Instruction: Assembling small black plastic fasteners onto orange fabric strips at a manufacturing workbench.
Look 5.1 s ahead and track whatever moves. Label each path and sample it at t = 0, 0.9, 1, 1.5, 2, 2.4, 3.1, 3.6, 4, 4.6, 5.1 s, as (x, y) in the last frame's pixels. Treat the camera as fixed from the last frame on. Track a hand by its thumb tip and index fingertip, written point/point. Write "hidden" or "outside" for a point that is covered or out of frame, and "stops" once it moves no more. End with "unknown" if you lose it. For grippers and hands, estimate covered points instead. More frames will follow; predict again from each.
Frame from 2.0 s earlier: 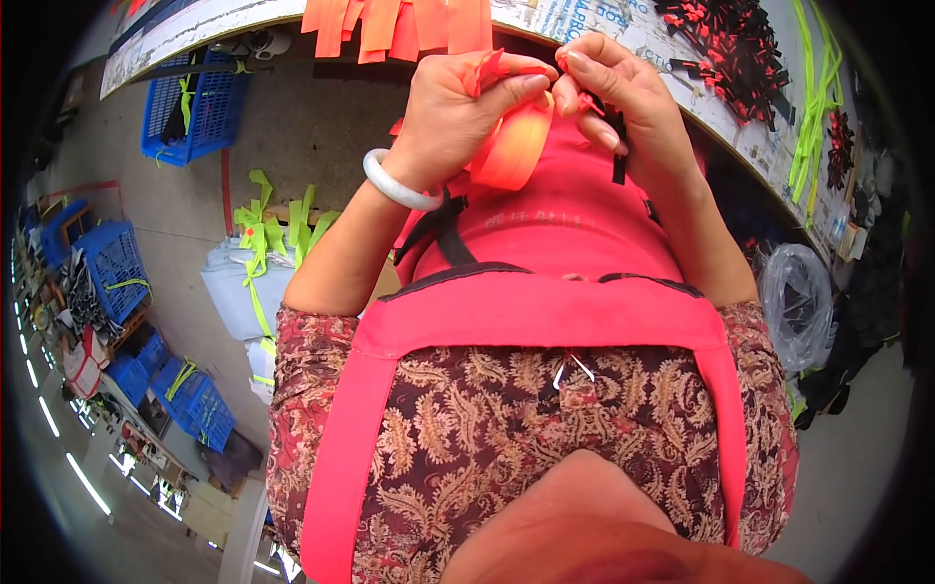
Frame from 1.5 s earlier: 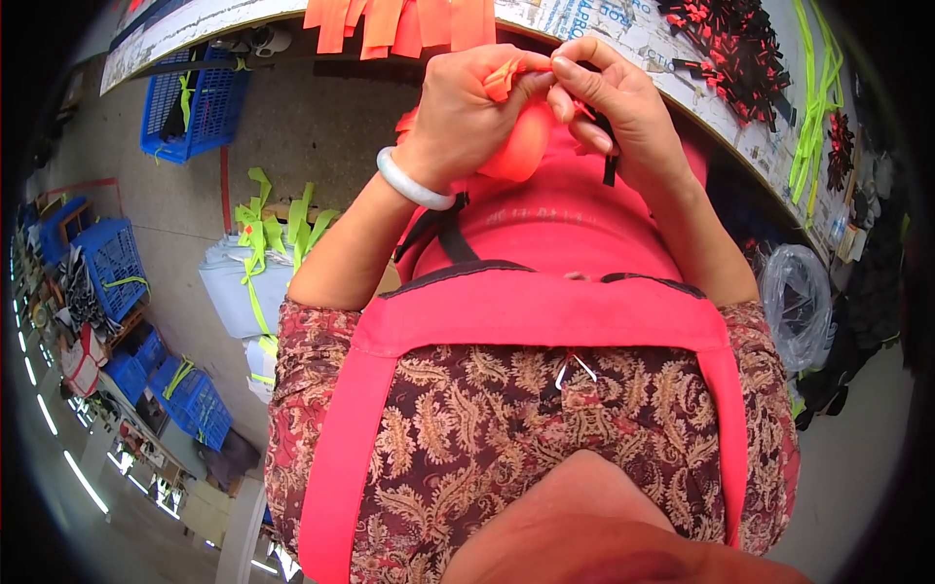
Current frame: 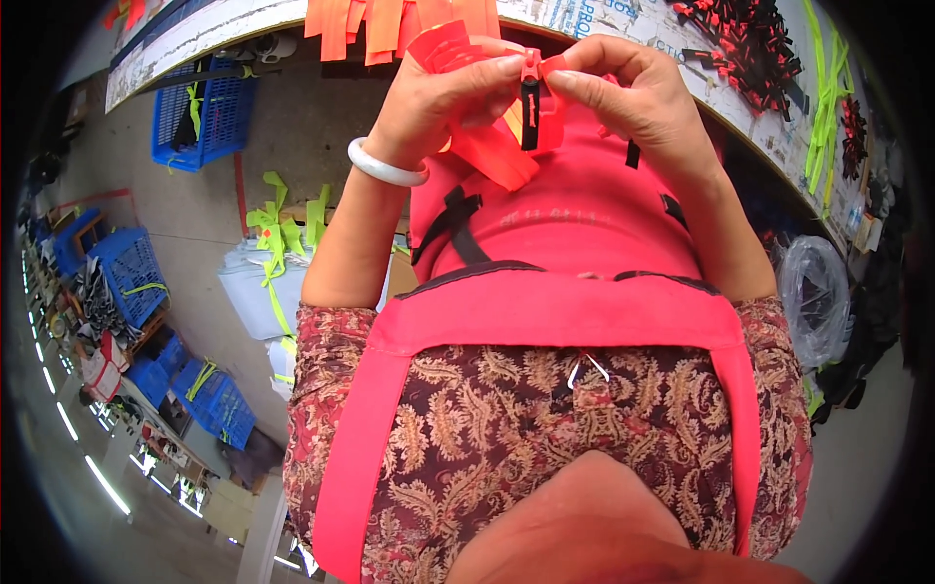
bundle of orange fabric strips: (482, 124) (495, 134) (497, 136) (507, 139) (513, 143) (509, 144) (549, 135) (559, 132) (565, 127) (557, 139) (546, 123)
orange slider with black pull tab: (530, 105) (563, 91) (564, 93) (569, 121) (570, 138) (561, 134) (611, 93) (604, 77) (585, 68) (595, 100) (591, 116)
orange fabric strip: (549, 117) (549, 126) (547, 124) (547, 138) (550, 147) (543, 150) (597, 120) (597, 111) (596, 105) (611, 121) (601, 114)
left hand: (515, 58)/(527, 58) (526, 74)/(535, 62) (534, 78)/(540, 63) (551, 99)/(556, 83) (552, 116)/(562, 102) (548, 106)/(564, 95) (589, 68)/(600, 74) (597, 62)/(611, 64) (593, 58)/(606, 58) (599, 60)/(601, 58) (606, 90)/(603, 87)
right hand: (562, 78)/(557, 78) (561, 70)/(553, 68) (568, 67)/(553, 61) (555, 100)/(557, 82) (557, 110)/(562, 91) (554, 113)/(559, 97) (603, 56)/(603, 68) (602, 42)/(610, 50) (609, 37)/(617, 34) (629, 81)/(623, 81) (600, 112)/(609, 102)

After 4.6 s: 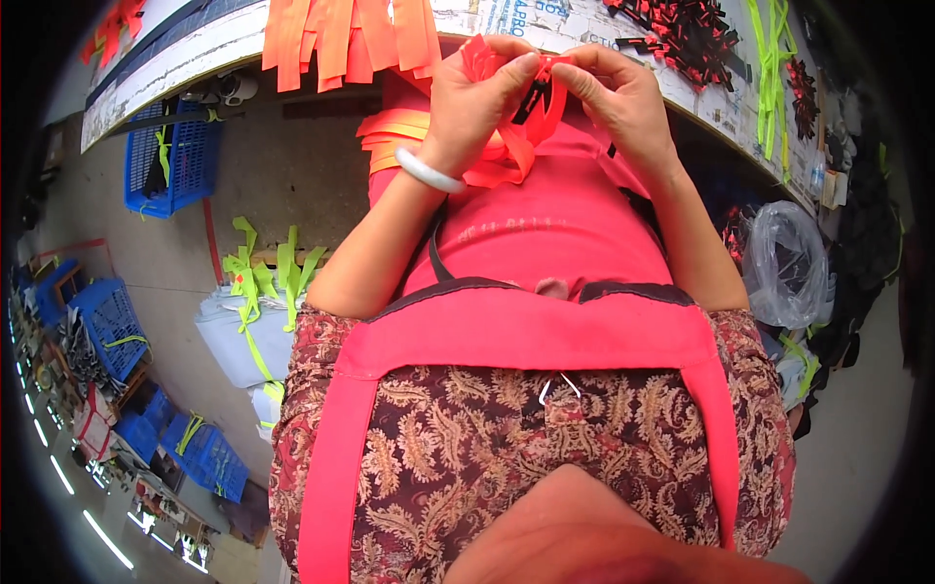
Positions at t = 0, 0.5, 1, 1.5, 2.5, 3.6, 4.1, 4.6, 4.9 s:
bundle of orange fabric strips: (500, 139) (484, 122) (469, 115) (459, 122) (447, 103) (372, 90) (410, 56) (389, 54) (384, 79)
orange slider with black pull tab: (532, 96) (527, 109) (563, 74) (525, 90) (527, 118) hidden hidden hidden hidden
orange fabric strip: (549, 114) (537, 106) (521, 96) (516, 80) (505, 49) hidden hidden hidden hidden
left hand: (529, 57)/(532, 55) (537, 81)/(533, 79) (507, 47)/(507, 50) (514, 70)/(514, 70) (515, 94)/(513, 86) (344, 9)/(382, 1) (446, 56)/(459, 72) (426, 54)/(441, 53) (440, 73)/(440, 57)
right hand: (561, 71)/(556, 75) (536, 104)/(543, 93) (556, 59)/(550, 48) (516, 97)/(517, 82) (519, 30)/(514, 30) (375, 146)/(389, 130) (444, 31)/(428, 16) (453, 24)/(437, 32) (457, 47)/(452, 59)

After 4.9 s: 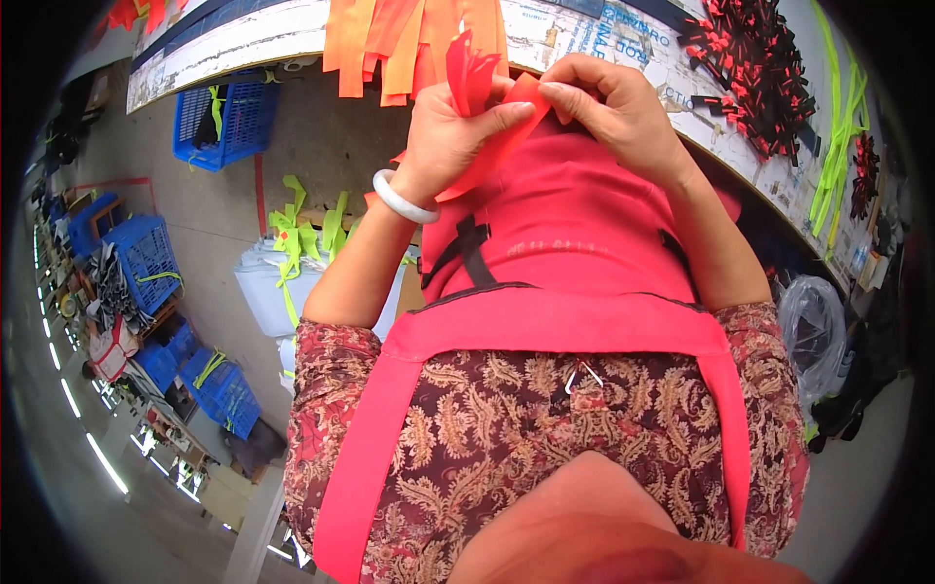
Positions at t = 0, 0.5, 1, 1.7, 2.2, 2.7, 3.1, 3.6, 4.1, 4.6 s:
bundle of orange fabric strips: (475, 105) (498, 137) (529, 139) (475, 128) (498, 135) (493, 126) (472, 129) (458, 123) (465, 124) (473, 131)
orange slider with black pull tab: hidden hidden (586, 158) (584, 105) (575, 114) (570, 112) (554, 137) (535, 163) (540, 174) (545, 180)
orange fabric strip: (508, 128) (510, 165) hidden hidden hidden hidden (504, 161) (524, 159) (512, 178) (512, 186)
left hand: (529, 111)/(531, 92) (531, 135)/(531, 128) (568, 171)/(571, 158) (521, 124)/(527, 120) (534, 134)/(539, 129) (531, 127)/(540, 126) (516, 123)/(522, 113) (503, 126)/(510, 114) (514, 139)/(523, 130) (518, 151)/(524, 146)
right hand: (550, 89)/(542, 96) (540, 136)/(542, 142) (579, 67)/(566, 86) (576, 104)/(569, 107) (548, 129)/(546, 118) (552, 117)/(541, 117) (560, 146)/(555, 122) (563, 122)/(553, 121) (546, 152)/(546, 148) (547, 153)/(548, 153)

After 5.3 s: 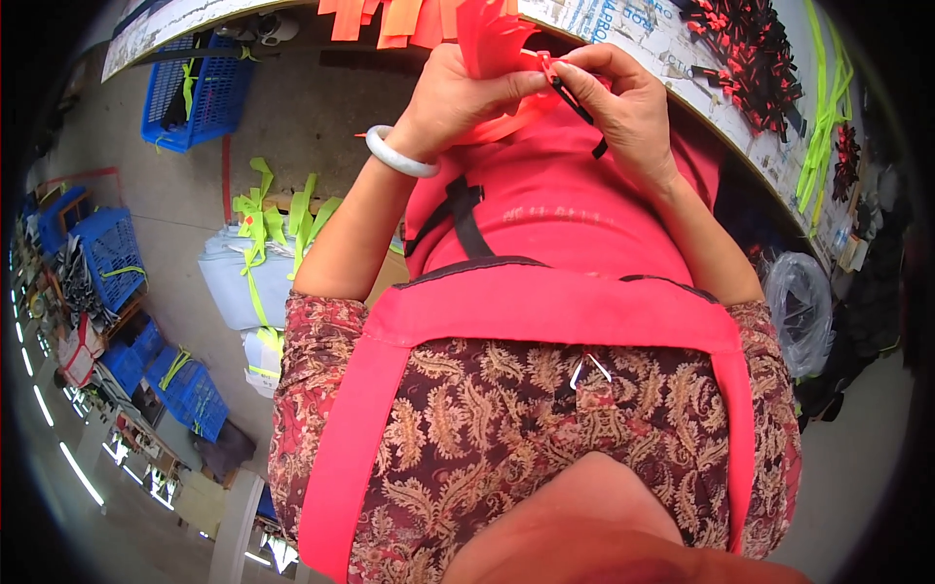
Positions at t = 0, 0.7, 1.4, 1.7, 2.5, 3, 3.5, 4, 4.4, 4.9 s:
bundle of orange fabric strips: (491, 66) (499, 74) (523, 74) (527, 80) (530, 91) (557, 111) (563, 109) (573, 104) (566, 115) (563, 110)
orange slider with black pull tab: (568, 96) (548, 113) (563, 118) (558, 124) (576, 109) (612, 87) (595, 72) (631, 112) (623, 90) (602, 78)
orange fabric strip: (523, 114) (523, 122) hidden hidden hidden (610, 121) (618, 111) (628, 122) (621, 120) (616, 115)
left hand: (539, 78)/(544, 67) (539, 91)/(543, 71) (559, 87)/(563, 74) (562, 94)/(565, 78) (576, 82)/(580, 75) (613, 72)/(622, 71) (616, 62)/(619, 65) (624, 78)/(627, 77) (615, 75)/(628, 79) (609, 72)/(615, 74)
right hand: (563, 71)/(556, 64) (550, 93)/(553, 75) (568, 91)/(567, 75) (568, 95)/(570, 78) (591, 83)/(588, 81) (626, 59)/(636, 63) (641, 59)/(639, 63) (647, 83)/(639, 83) (637, 65)/(633, 71) (631, 53)/(626, 62)

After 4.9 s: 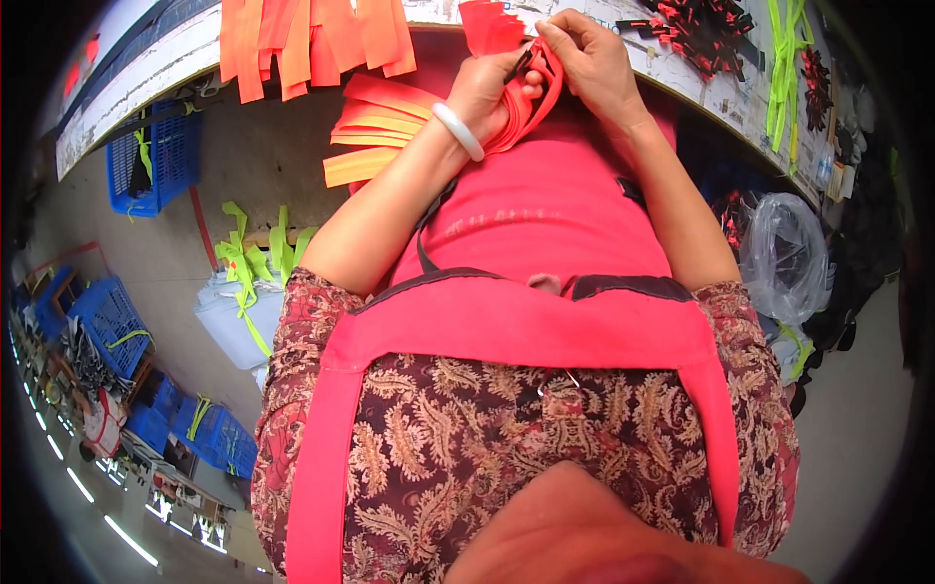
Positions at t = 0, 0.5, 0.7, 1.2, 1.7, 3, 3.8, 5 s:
bundle of orange fabric strips: (489, 105) (455, 68) (465, 57) (417, 44) (465, 97) (380, 77) (432, 78) (400, 85)
orange slider with black pull tab: (524, 60) (529, 101) (522, 92) (484, 99) (511, 137) hidden hidden hidden
orange fabric strip: (548, 96) hidden hidden hidden (509, 64) hidden hidden hidden
left hand: (531, 51)/(539, 52) (528, 61)/(531, 54) (536, 60)/(533, 55) (490, 54)/(493, 54) (520, 109)/(512, 88) (438, 84)/(441, 77) (475, 112)/(488, 124) (421, 64)/(459, 77)
right hand: (548, 27)/(547, 36) (544, 84)/(549, 73) (535, 81)/(537, 73) (510, 77)/(510, 78) (506, 27)/(507, 31) (406, 42)/(389, 23) (441, 16)/outside (467, 49)/(464, 41)

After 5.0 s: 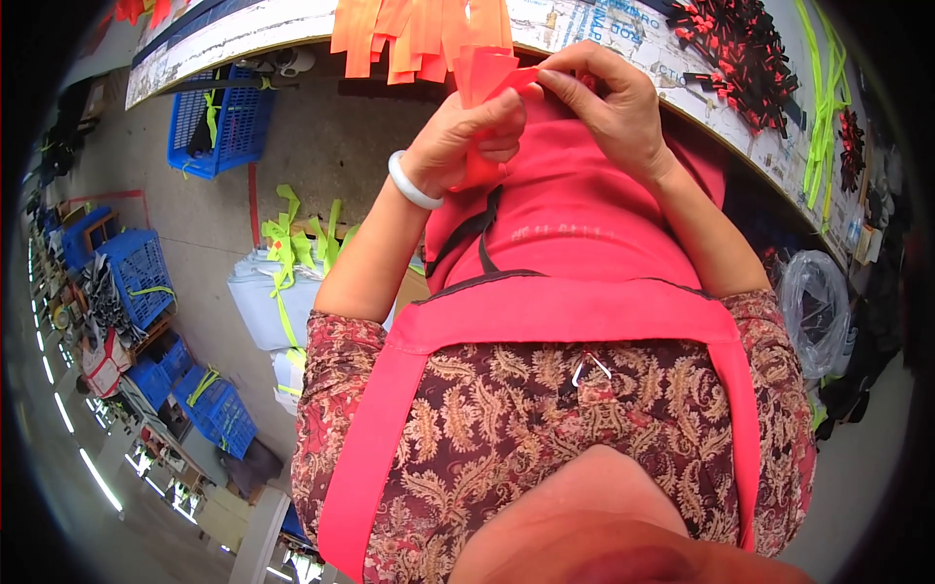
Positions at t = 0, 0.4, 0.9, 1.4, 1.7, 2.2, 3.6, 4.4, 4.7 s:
bundle of orange fabric strips: (485, 99) (478, 99) (503, 110) (503, 107) (516, 112) (523, 116) (459, 94) stops
orange slider with black pull tab: hidden hidden hidden (591, 124) (590, 123) (567, 108) (526, 123) (525, 150) (527, 144)
left hand: (507, 85)/(536, 102) (522, 95)/(524, 86) (535, 106)/(536, 100) (530, 94)/(536, 93) (544, 103)/(552, 106) (547, 113)/(553, 115) (506, 94)/(513, 87) (513, 117)/(519, 115) (510, 108)/(514, 112)
right hand: (547, 79)/(545, 72) (542, 95)/(543, 93) (549, 106)/(550, 104) (584, 95)/(559, 94) (580, 99)/(559, 97) (569, 106)/(562, 100) (566, 76)/(548, 80) (544, 125)/(541, 127) (544, 117)/(541, 125)

